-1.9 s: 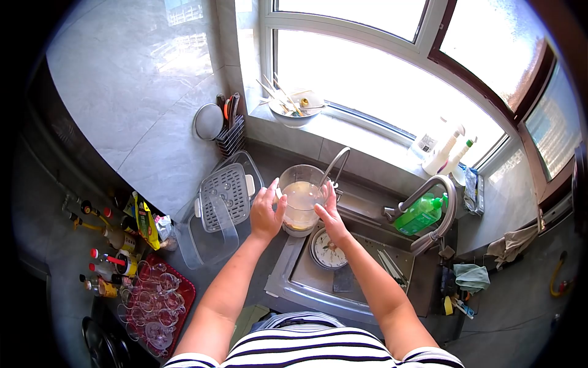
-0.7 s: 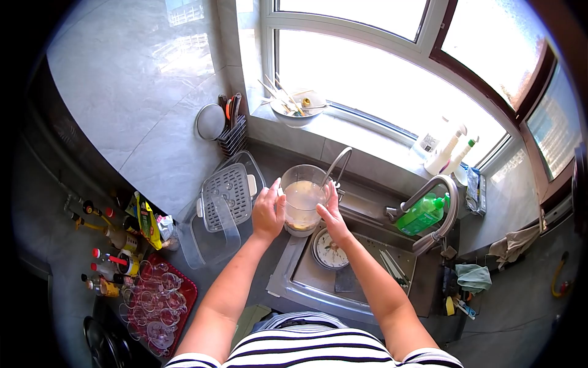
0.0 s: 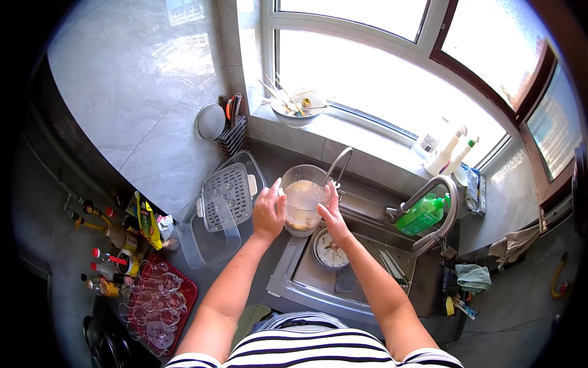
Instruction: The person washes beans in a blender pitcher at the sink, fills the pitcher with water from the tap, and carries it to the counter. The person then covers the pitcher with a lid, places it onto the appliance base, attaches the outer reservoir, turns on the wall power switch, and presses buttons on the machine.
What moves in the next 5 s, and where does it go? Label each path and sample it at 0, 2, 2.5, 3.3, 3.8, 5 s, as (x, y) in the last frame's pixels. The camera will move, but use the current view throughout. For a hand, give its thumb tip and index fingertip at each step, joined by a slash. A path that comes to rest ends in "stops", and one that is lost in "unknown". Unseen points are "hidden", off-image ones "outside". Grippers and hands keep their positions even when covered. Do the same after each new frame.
left hand: (284, 194)/(279, 179) (285, 194)/(279, 180) (284, 194)/(278, 179) (313, 246)/(321, 227) (334, 238)/(330, 216) (339, 230)/(334, 211)

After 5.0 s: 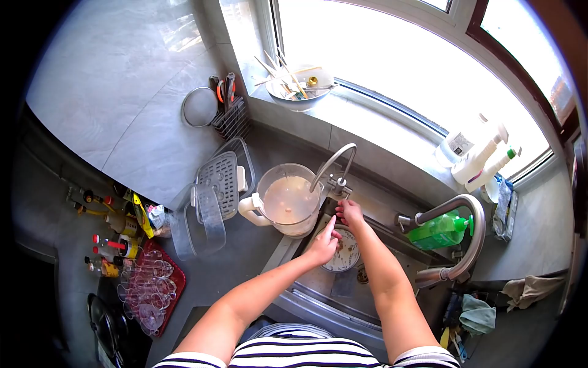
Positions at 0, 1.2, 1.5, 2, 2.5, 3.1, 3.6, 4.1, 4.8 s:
clear blender pitcher with cream handle: (289, 200) (289, 200) (289, 200) (289, 200) (289, 200) (289, 200) (291, 201) (294, 217) (301, 254)
left hand: (335, 239)/(333, 215) (335, 237)/(332, 213) (336, 237)/(332, 213) (337, 233)/(333, 209) (340, 231)/(336, 206) (331, 244)/(334, 219) (251, 212)/(251, 202) (252, 222)/(257, 225) (256, 269)/(256, 275)
right hand: (342, 199)/(337, 202) (343, 198)/(338, 201) (343, 197)/(338, 201) (345, 195)/(340, 199) (350, 185)/(343, 189) (332, 212)/(333, 202) (293, 235)/(314, 176) (296, 242)/(318, 188) (292, 302)/(325, 233)

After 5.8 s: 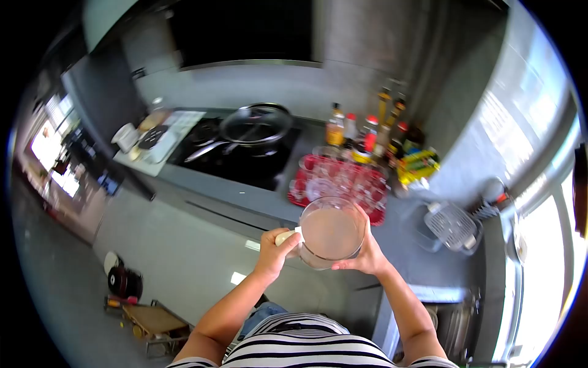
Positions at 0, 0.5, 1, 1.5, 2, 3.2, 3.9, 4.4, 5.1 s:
clear blender pitcher with cream handle: (329, 233) (165, 196) (118, 175) (101, 163) (105, 137) (127, 119) (125, 120) (125, 120) (122, 125)
round cream pitcher lid: (134, 154) (134, 154) (134, 154) (134, 154) (134, 154) (134, 154) (133, 153) (125, 130) (127, 117)
left hand: (299, 234)/(297, 245) (146, 205)/(149, 213) (107, 184)/(110, 190) (94, 172)/(95, 176) (98, 142)/(99, 147) (122, 123)/(123, 126) (120, 141)/(124, 134) (121, 129)/(123, 125) (116, 122)/(119, 119)
right hand: (333, 270)/(356, 203) (167, 216)/(173, 168) (124, 182)/(121, 157) (104, 167)/(103, 149) (106, 144)/(111, 127) (127, 127)/(136, 112) (137, 151)/(140, 148) (112, 124)/(121, 118) (120, 124)/(122, 113)

